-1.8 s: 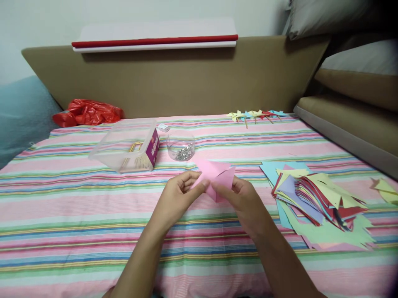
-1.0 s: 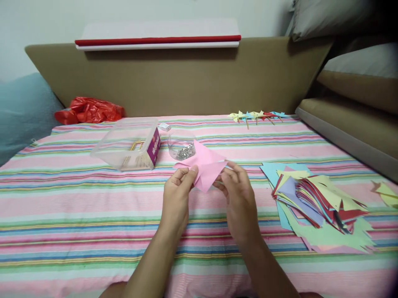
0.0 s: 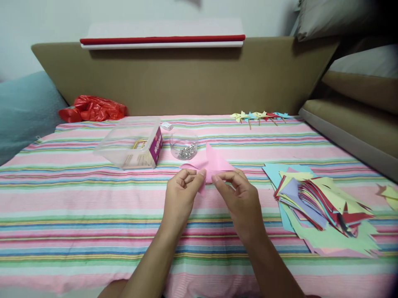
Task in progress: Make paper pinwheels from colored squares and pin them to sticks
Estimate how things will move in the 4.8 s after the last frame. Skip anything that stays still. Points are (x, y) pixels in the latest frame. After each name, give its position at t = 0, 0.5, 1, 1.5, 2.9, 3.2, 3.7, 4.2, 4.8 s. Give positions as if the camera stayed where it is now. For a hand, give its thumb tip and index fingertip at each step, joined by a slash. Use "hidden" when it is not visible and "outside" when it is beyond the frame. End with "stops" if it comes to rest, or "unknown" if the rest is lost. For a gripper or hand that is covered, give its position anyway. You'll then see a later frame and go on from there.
pink paper pinwheel: (208, 168) (212, 169) (212, 169) (211, 172) (218, 183) (220, 183) (220, 186) (222, 183) (222, 173)
left hand: (206, 171)/(201, 180) (211, 173)/(205, 182) (211, 173)/(205, 183) (208, 173)/(197, 185) (207, 176)/(212, 184) (208, 177)/(213, 182) (212, 182)/(212, 190) (213, 181)/(214, 190) (220, 178)/(215, 179)
right hand: (214, 176)/(214, 179) (216, 175)/(216, 179) (215, 176)/(215, 179) (237, 165)/(234, 165) (219, 183)/(213, 175) (219, 185)/(214, 178) (220, 187)/(213, 176) (221, 186)/(213, 179) (221, 174)/(218, 174)

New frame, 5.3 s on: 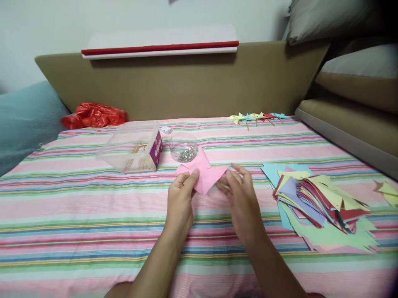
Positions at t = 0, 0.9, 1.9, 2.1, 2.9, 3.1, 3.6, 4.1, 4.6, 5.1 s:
pink paper pinwheel: (203, 172) (205, 173) (211, 174) (207, 174) (197, 177) (187, 174) (188, 173) (163, 162) (172, 159) (182, 161)
left hand: (202, 170)/(199, 175) (209, 174)/(206, 183) (215, 177)/(209, 187) (211, 175)/(205, 186) (190, 169)/(195, 185) (179, 167)/(188, 184) (179, 165)/(192, 181) (161, 158)/(168, 168) (172, 159)/(173, 164) (185, 161)/(183, 165)
right hand: (225, 173)/(228, 164) (218, 179)/(217, 181) (218, 179)/(220, 184) (217, 181)/(219, 183) (188, 142)/(186, 143) (180, 149)/(181, 148) (182, 152)/(184, 148) (214, 168)/(217, 176) (228, 189)/(222, 175) (233, 186)/(228, 180)

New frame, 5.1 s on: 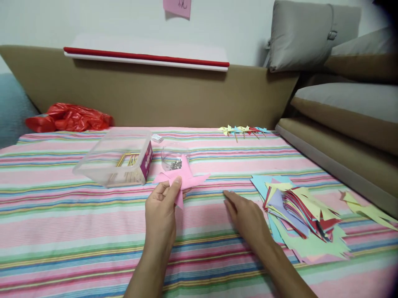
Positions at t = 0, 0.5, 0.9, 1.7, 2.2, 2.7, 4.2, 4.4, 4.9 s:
pink paper pinwheel: (181, 177) (180, 177) (181, 178) (204, 184) (204, 184) (208, 187) (216, 195) (219, 203) (217, 208)
small metal pin: hidden hidden hidden hidden (209, 193) (210, 193) hidden hidden (217, 198)
left hand: (184, 178)/(181, 181) (182, 179)/(179, 182) (183, 178)/(180, 184) (207, 188)/(202, 198) (208, 190)/(205, 199) (209, 191)/(209, 198) (207, 200)/(213, 195) (203, 207)/(216, 200) (196, 212)/(215, 204)
right hand: (228, 200)/(222, 193) (231, 213)/(221, 199) (235, 202)/(228, 199) (215, 195)/(210, 197) (217, 192)/(210, 194) (217, 192)/(212, 195) (219, 195)/(223, 200) (223, 201)/(222, 201) (225, 201)/(221, 202)

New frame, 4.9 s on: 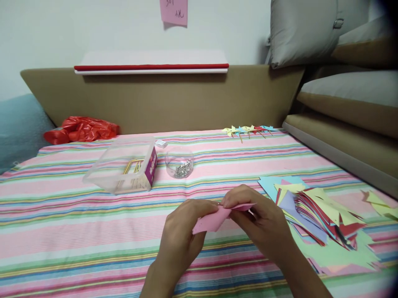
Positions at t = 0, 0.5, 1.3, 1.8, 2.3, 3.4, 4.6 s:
pink paper pinwheel: (221, 214) (219, 199) (226, 191) (206, 195) (210, 193) (234, 188) (226, 219)
small metal pin: (220, 204) hidden hidden hidden hidden hidden (231, 203)
thin wooden stick: hidden hidden hidden hidden hidden (191, 182) (213, 204)
left hand: (199, 219)/(218, 211) (213, 204)/(216, 199) (150, 194)/(153, 188) (101, 187)/(106, 192) unknown
right hand: (228, 207)/(224, 208) (222, 202)/(221, 203) (221, 199)/(227, 197) (203, 203)/(206, 198) (208, 203)/(210, 198) (229, 193)/(227, 196) (241, 209)/(236, 212)

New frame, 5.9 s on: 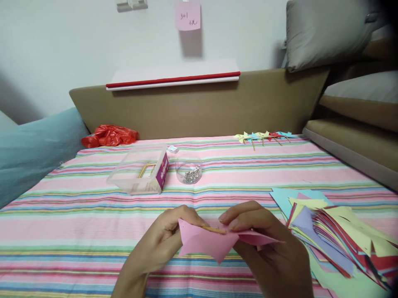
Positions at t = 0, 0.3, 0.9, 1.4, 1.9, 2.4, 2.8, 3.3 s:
pink paper pinwheel: (221, 238) (215, 250) stops
left hand: (198, 236)/(209, 230) (189, 229)/(202, 238) (182, 230)/(199, 238) stops
right hand: (228, 232)/(230, 232) (226, 243)/(219, 233) (225, 240)/(216, 242) (224, 240)/(218, 240) (226, 239)/(219, 242) (224, 238)/(218, 242) stops

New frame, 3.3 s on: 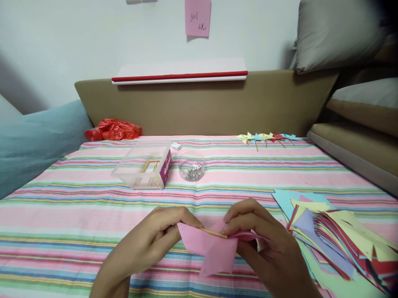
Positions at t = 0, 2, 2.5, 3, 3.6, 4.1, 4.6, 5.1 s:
pink paper pinwheel: (221, 243) (232, 136) stops
thin wooden stick: (210, 232) (236, 142) stops
yellow slit paper square: (367, 237) (367, 237) (367, 237) (368, 233) (369, 228) (329, 219) (192, 208) (205, 209)
right hand: (229, 234)/(223, 235) (244, 148)/(248, 146) (334, 204)/(335, 208) unknown

